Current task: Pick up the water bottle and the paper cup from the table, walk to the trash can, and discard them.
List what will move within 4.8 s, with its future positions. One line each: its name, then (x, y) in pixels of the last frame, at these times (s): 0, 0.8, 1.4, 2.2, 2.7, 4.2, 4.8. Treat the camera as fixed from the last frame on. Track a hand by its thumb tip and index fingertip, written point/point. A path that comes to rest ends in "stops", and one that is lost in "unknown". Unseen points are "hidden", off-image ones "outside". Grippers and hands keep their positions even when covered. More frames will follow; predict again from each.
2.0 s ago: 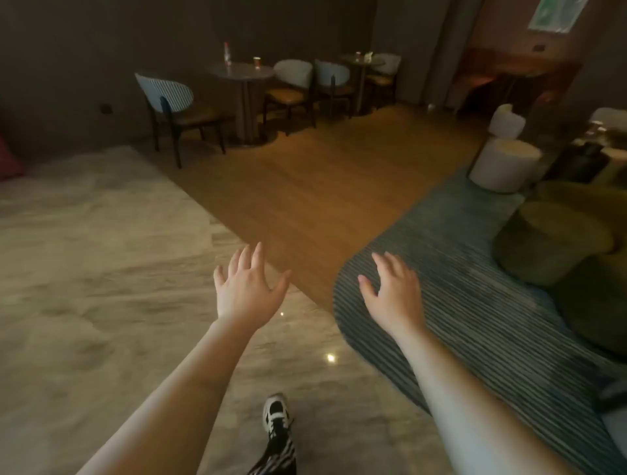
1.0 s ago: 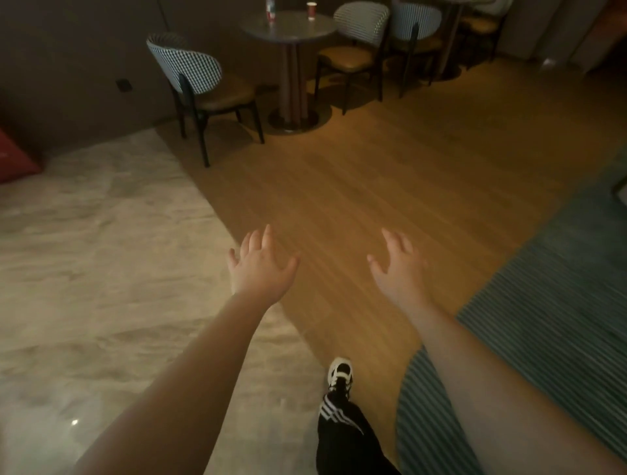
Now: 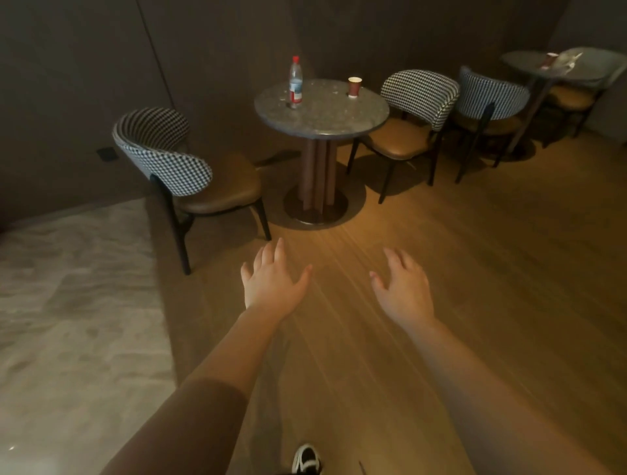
clear water bottle with red cap: (296, 82) (296, 82) (296, 82) (314, 69) (358, 65) (603, 474) hidden
red paper cup: (355, 87) (355, 87) (355, 87) (352, 87) (384, 91) outside hidden
left hand: (308, 263)/(280, 235) (324, 103)/(307, 93) (311, 73)/(286, 72) (324, 63)/(314, 59) (366, 64)/(360, 57) (579, 468)/outside unknown
right hand: (372, 270)/(387, 245) (360, 107)/(366, 99) (341, 84)/(345, 79) (347, 83)/(356, 76) (376, 84)/(389, 79) outside unknown

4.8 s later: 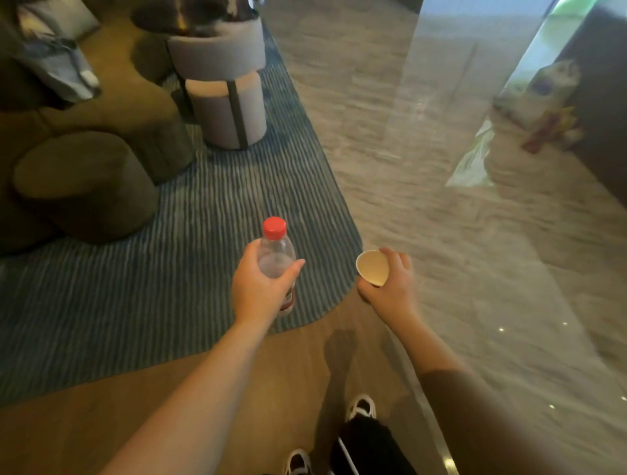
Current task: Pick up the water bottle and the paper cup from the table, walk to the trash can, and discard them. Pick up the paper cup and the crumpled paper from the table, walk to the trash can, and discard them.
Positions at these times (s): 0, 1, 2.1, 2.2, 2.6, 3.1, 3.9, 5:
clear water bottle with red cap: (276, 258) (306, 46) outside outside (245, 6) (243, 40) hidden hidden
red paper cup: (372, 268) (350, 61) outside outside outside (248, 33) hidden hidden
left hand: (303, 261)/(278, 242) (318, 36)/(306, 34) outside outside (251, 1)/outside (247, 32)/(236, 37) outside (245, 26)/(247, 36)
right hand: (358, 277)/(380, 247) (344, 59)/(351, 49) outside outside outside (251, 32)/(243, 30) outside (221, 25)/(214, 30)

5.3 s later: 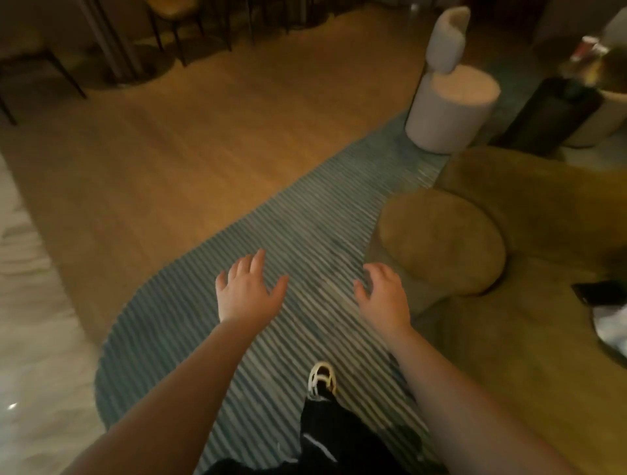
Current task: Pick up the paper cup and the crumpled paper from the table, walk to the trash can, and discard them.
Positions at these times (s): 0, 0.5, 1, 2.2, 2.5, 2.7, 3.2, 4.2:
red paper cup: (585, 48) (585, 48) (585, 48) (585, 48) (585, 48) (585, 48) (580, 45) (557, 9)
crumpled white tissue: hidden hidden hidden (595, 50) (595, 50) (595, 50) (595, 50) (586, 22)
left hand: (286, 273)/(259, 248) (316, 112)/(301, 105) (365, 53)/(361, 48) (541, 17)/(537, 13) (575, 20)/(571, 15) (595, 25)/(589, 17) (587, 44)/(582, 39) (567, 11)/(557, 1)
right hand: (356, 279)/(364, 267) (358, 128)/(366, 126) (394, 75)/(402, 77) (559, 26)/(568, 28) (587, 27)/(595, 29) (601, 35)/(607, 37) (612, 40)/(613, 42) (587, 22)/(586, 20)

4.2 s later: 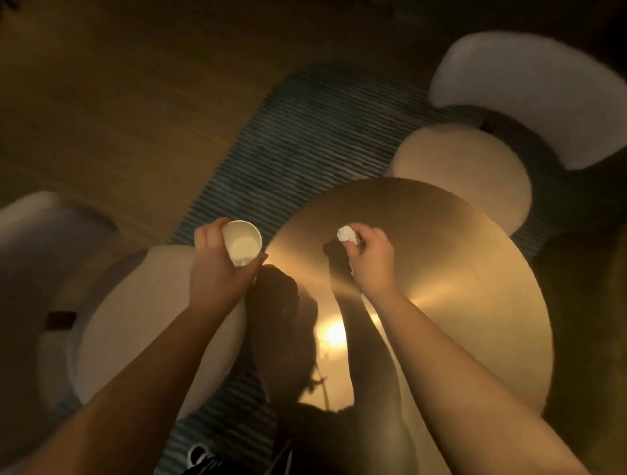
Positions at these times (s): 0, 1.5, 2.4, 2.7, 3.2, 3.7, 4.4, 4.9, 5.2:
red paper cup: (240, 244) outside hidden hidden hidden hidden hidden hidden hidden
crumpled white tissue: (348, 235) outside hidden hidden hidden hidden hidden hidden hidden
right hand: (348, 240)/(347, 225) outside unknown

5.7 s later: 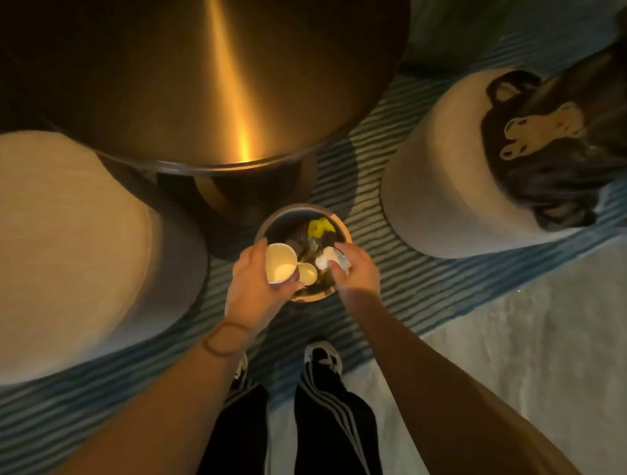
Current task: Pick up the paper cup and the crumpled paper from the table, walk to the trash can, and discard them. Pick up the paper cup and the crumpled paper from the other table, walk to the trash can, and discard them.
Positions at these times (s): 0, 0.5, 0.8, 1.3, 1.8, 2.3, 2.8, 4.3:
left hand: (301, 278)/(266, 237) (92, 375)/(3, 356) unknown
right hand: (332, 262)/(336, 246) (244, 299)/(237, 266) outside unknown

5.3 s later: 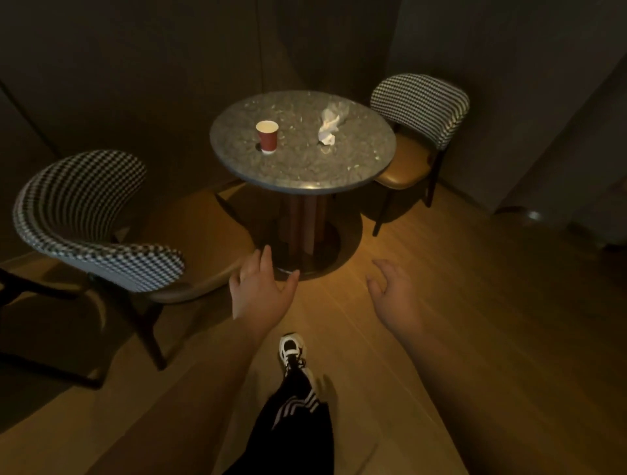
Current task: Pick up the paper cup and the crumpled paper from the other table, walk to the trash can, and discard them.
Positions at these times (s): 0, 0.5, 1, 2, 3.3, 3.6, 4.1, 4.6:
red paper cup: (267, 136) (267, 136) (270, 131) (292, 114) (219, 358) outside hidden hidden
crumpled white tissue: (328, 130) (328, 130) (327, 130) hidden (198, 295) outside hidden hidden
left hand: (295, 267)/(267, 241) (281, 134)/(255, 120) (284, 128)/(262, 119) (307, 111)/(286, 100) (223, 317)/(204, 363) outside unknown
right hand: (368, 273)/(373, 257) (328, 138)/(332, 135) (325, 129)/(327, 116) (323, 108)/(325, 107) (204, 287)/(193, 296) outside unknown

